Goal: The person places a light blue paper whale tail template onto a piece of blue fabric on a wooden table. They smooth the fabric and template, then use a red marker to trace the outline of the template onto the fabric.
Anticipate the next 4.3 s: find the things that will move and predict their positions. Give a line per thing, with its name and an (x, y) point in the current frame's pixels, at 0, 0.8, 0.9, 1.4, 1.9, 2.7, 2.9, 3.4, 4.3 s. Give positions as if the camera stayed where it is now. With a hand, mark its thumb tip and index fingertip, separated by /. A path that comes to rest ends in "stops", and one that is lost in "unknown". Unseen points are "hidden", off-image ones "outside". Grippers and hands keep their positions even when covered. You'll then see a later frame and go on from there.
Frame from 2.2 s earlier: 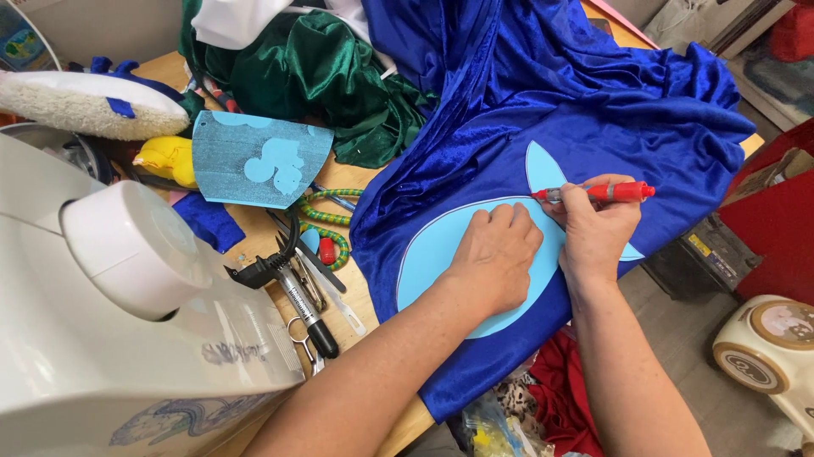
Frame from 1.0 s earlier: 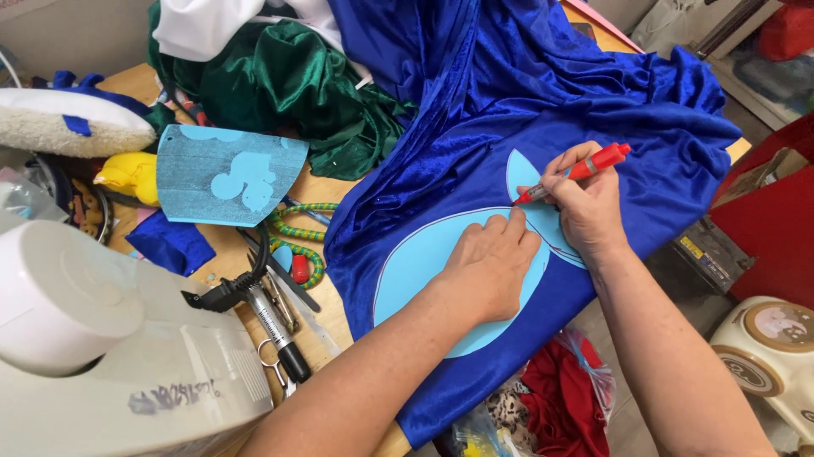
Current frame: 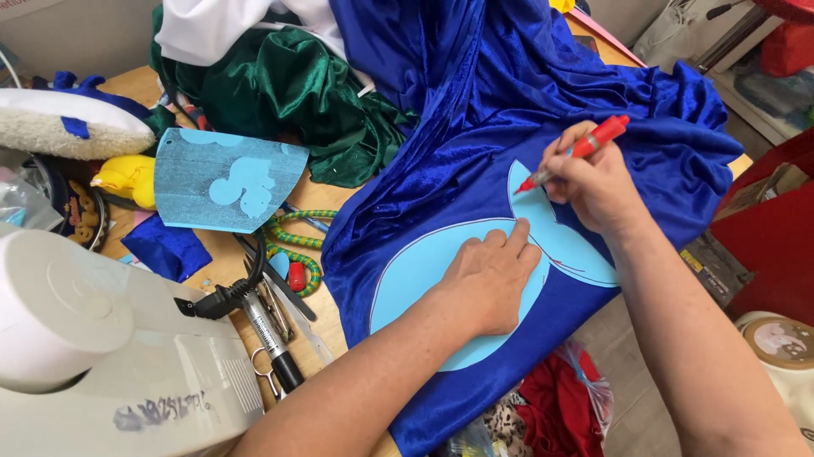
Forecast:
red marker: (574, 152) (564, 172) (564, 171) (564, 168) (566, 161) (568, 159) (569, 157) (565, 144) (573, 139)
left hand: (500, 288)/(523, 257) (501, 286)/(522, 256) (500, 286)/(522, 256) (500, 286)/(521, 257) (500, 286)/(523, 256) (527, 261)/(538, 243) (530, 255)/(530, 218) (533, 254)/(530, 202) (534, 257)/(533, 202)
right hand: (547, 160)/(563, 142) (536, 184)/(553, 169) (534, 181)/(552, 168) (535, 173)/(553, 163) (537, 160)/(557, 153) (541, 156)/(563, 148) (542, 155)/(562, 147) (537, 147)/(555, 137) (546, 136)/(566, 130)

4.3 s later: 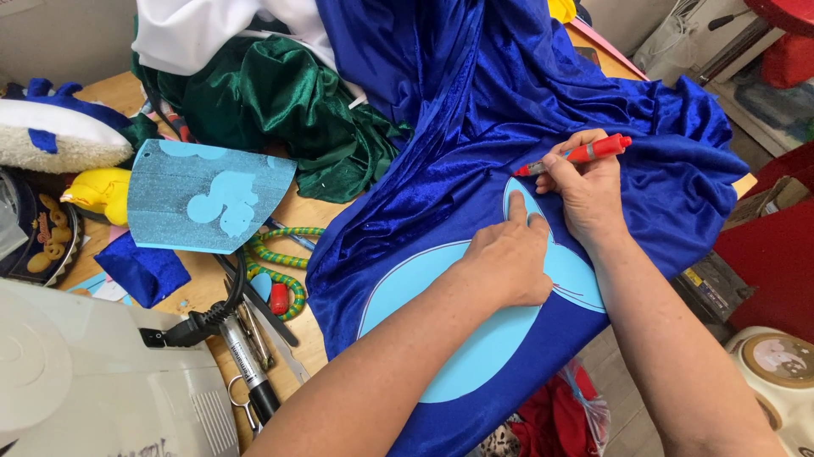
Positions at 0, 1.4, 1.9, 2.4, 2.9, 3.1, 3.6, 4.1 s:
red marker: (574, 156) (579, 156) (576, 157) (582, 163) (586, 167) (588, 173) (601, 186) (615, 207)
left hand: (531, 281)/(531, 221) (535, 266)/(519, 204) (536, 264)/(521, 202) (538, 264)/(523, 202) (537, 265)/(522, 203) (536, 265)/(522, 203) (535, 264)/(529, 210) (544, 266)/(530, 217)
right hand: (545, 152)/(566, 146) (552, 154)/(572, 148) (547, 157)/(567, 149) (552, 162)/(571, 154) (553, 168)/(574, 161) (557, 172)/(578, 164) (570, 188)/(593, 179) (583, 205)/(608, 199)

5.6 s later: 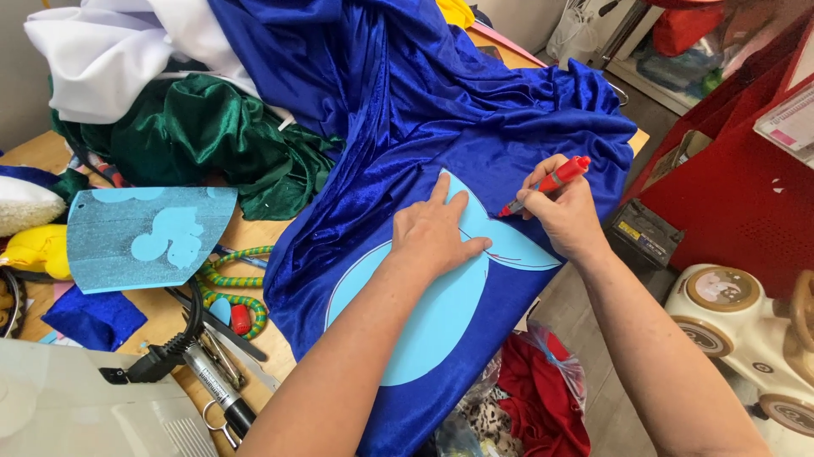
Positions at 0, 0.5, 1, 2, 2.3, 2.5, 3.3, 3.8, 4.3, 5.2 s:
red marker: (543, 187) (540, 188) (558, 197) (552, 197) (562, 202) (568, 205) (579, 214) (594, 226) (610, 242) (524, 172)
left hand: (484, 244)/(463, 198) (483, 247)/(476, 231) (480, 250)/(498, 247) (494, 255)/(513, 249) (493, 258)/(513, 249) (494, 256)/(514, 249) (502, 257)/(515, 251) (514, 272)/(532, 258) (521, 281)/(540, 261) (536, 289)/(540, 263)
right hand: (519, 194)/(529, 183) (515, 196)/(526, 183) (531, 205)/(542, 192) (523, 204)/(540, 192) (535, 209)/(549, 197) (541, 211)/(556, 199) (549, 220)/(565, 209) (561, 231)/(579, 221) (577, 243)/(595, 236) (502, 181)/(501, 155)

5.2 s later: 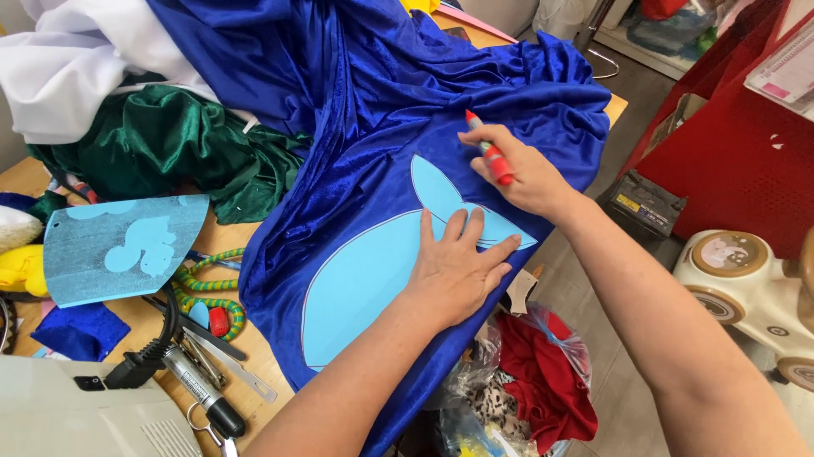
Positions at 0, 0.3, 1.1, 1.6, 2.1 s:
red marker: (488, 149) (463, 149) (574, 174) (586, 202) (578, 205)
right hand: (467, 160)/(464, 134) (442, 183)/(447, 141) (566, 175)/(553, 155) (557, 204)/(569, 194) (543, 207)/(556, 202)

